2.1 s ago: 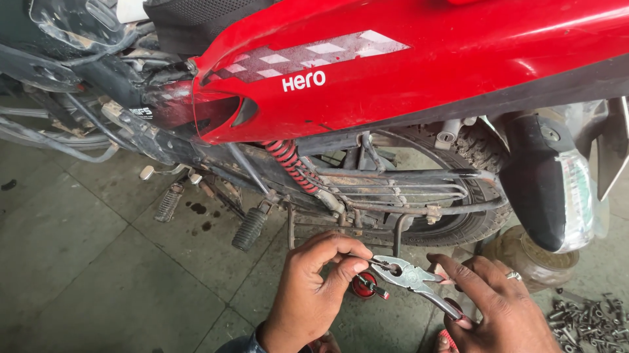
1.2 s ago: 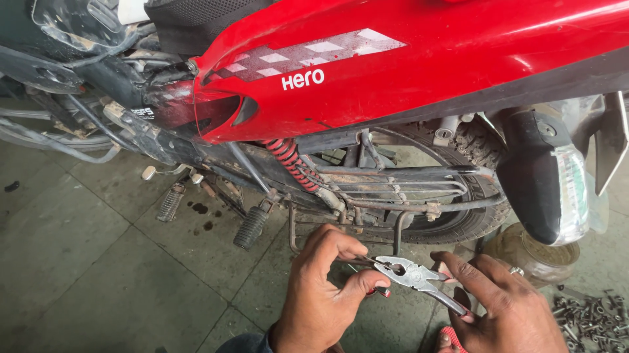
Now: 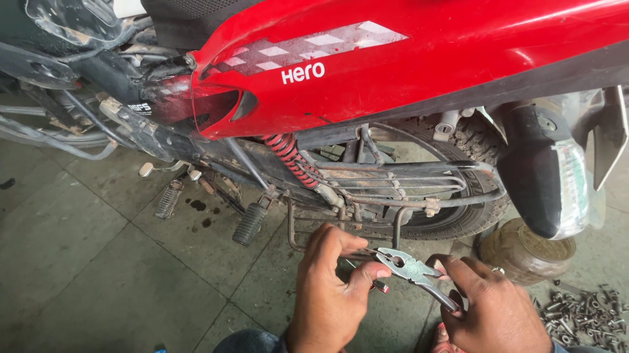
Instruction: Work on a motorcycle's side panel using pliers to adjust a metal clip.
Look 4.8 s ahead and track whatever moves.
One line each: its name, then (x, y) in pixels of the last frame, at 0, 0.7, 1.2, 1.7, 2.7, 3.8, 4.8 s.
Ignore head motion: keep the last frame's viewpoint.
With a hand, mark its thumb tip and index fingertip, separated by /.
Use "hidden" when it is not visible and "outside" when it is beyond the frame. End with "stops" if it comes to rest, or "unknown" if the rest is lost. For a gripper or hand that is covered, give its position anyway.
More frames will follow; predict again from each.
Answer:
metal combination pliers: (418, 272) (419, 266) (418, 259) (408, 250) (387, 296) (388, 302) (406, 279)
small metal clip: (366, 253) (373, 250) (374, 238) (368, 224) hidden hidden (361, 262)
left hand: (382, 263)/(357, 248) (403, 265)/(372, 236) (390, 252)/(371, 231) (381, 238)/(362, 219) (352, 236)/(393, 278) (341, 235)/(371, 275) (361, 267)/(369, 253)
right hand: (453, 310)/(442, 262) (451, 305)/(439, 255) (443, 298)/(437, 252) (427, 287)/(421, 248) (424, 327)/(398, 289) (417, 337)/(396, 302) (429, 317)/(413, 256)

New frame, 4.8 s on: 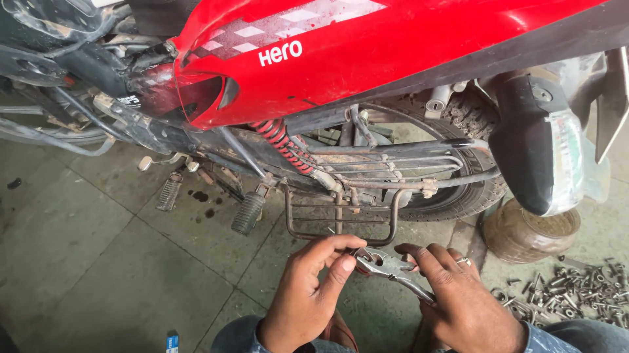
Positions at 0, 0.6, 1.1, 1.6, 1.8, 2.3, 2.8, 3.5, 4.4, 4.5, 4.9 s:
metal combination pliers: (395, 270) (383, 312) (385, 312) (385, 311) (391, 306) (389, 262) stops
small metal clip: (356, 254) (343, 231) (392, 185) (408, 125) (407, 116) (407, 102) (403, 90) (388, 92) (401, 77) (401, 77) (408, 72)
left hand: (354, 259)/(362, 245) (339, 245)/(339, 230) (378, 176)/(383, 174) (401, 119)/(407, 105) (401, 121)/(404, 100) (395, 97)/(401, 94) (392, 79)/(402, 84) (334, 73)/(366, 64) (334, 69)/(380, 74) (334, 70)/(382, 73) (346, 65)/(378, 66)
right hand: (428, 305)/(409, 245) (423, 328)/(396, 300) unknown

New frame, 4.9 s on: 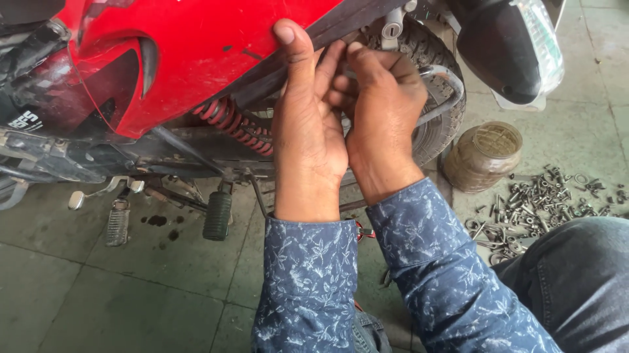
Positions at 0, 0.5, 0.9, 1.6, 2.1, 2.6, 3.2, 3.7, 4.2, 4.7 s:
left hand: (280, 43)/(316, 39) (285, 38)/(323, 17) (310, 59)/(321, 32) (317, 76)/(320, 36) (311, 69)/(323, 34) (319, 79)/(315, 31) (324, 83)/(318, 30) (319, 86)/(317, 33) (311, 85)/(312, 39) (312, 79)/(317, 80)
right hand: (359, 49)/(361, 60) (352, 36)/(339, 32) (345, 33)/(334, 45) (340, 72)/(337, 43) (335, 76)/(338, 37) (331, 86)/(341, 39) (324, 88)/(342, 32) (324, 116)/(340, 49) (405, 209)/(378, 186) (397, 227)/(375, 206)

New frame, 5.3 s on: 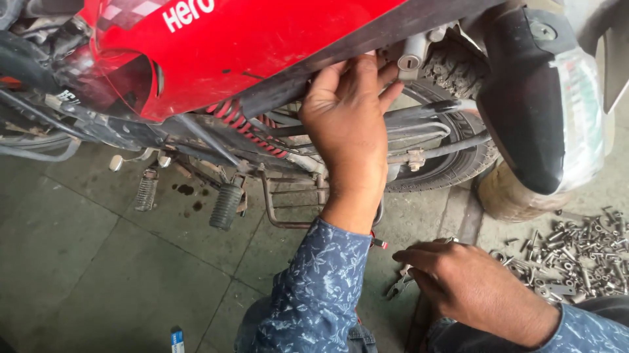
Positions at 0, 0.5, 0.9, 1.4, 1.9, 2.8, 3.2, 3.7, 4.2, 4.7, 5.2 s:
small metal clip: (385, 55) (392, 61) (392, 59) (393, 57) (397, 54) stops
left hand: (366, 54)/(372, 47) (373, 58)/(383, 57) (373, 57)/(381, 52) (369, 58)/(384, 60) (374, 52)/(388, 49) (376, 54)/(375, 39) (375, 51)/(379, 44) (377, 50)/(378, 43) (378, 54)/(383, 46) stops
right hand: (422, 283)/(399, 261) (416, 291)/(388, 266) (416, 296)/(390, 272) (412, 298)/(387, 275) (413, 299)/(386, 277) (414, 301)/(384, 279) (412, 303)/(384, 279) (411, 304)/(383, 281) (413, 297)/(384, 273) (413, 300)/(385, 277) (410, 301)/(384, 280)

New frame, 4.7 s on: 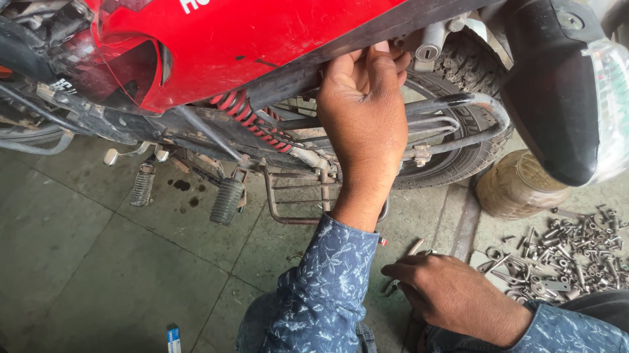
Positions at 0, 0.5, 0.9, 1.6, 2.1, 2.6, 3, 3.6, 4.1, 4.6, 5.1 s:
small metal clip: (401, 42) (401, 44) (402, 45) (399, 46) (399, 43) (395, 43) (385, 41) (382, 42) (392, 43) (391, 45) (375, 60)
left hand: (381, 45)/(387, 35) (381, 41)/(388, 35) (383, 43)/(387, 33) (380, 44)/(388, 42) (377, 44)/(391, 43) (372, 39)/(390, 41) (366, 39)/(382, 38) (358, 40)/(377, 39) (367, 41)/(385, 57) (373, 45)/(384, 42) (362, 50)/(367, 48)
right hand: (410, 294)/(382, 271) (407, 295)/(380, 274) (409, 295)/(382, 273) (410, 290)/(385, 270) (409, 290)/(384, 270) (412, 292)/(383, 269) (413, 295)/(382, 269) (414, 295)/(383, 270) (415, 296)/(384, 271) (413, 297)/(383, 274) (402, 303)/(381, 285)

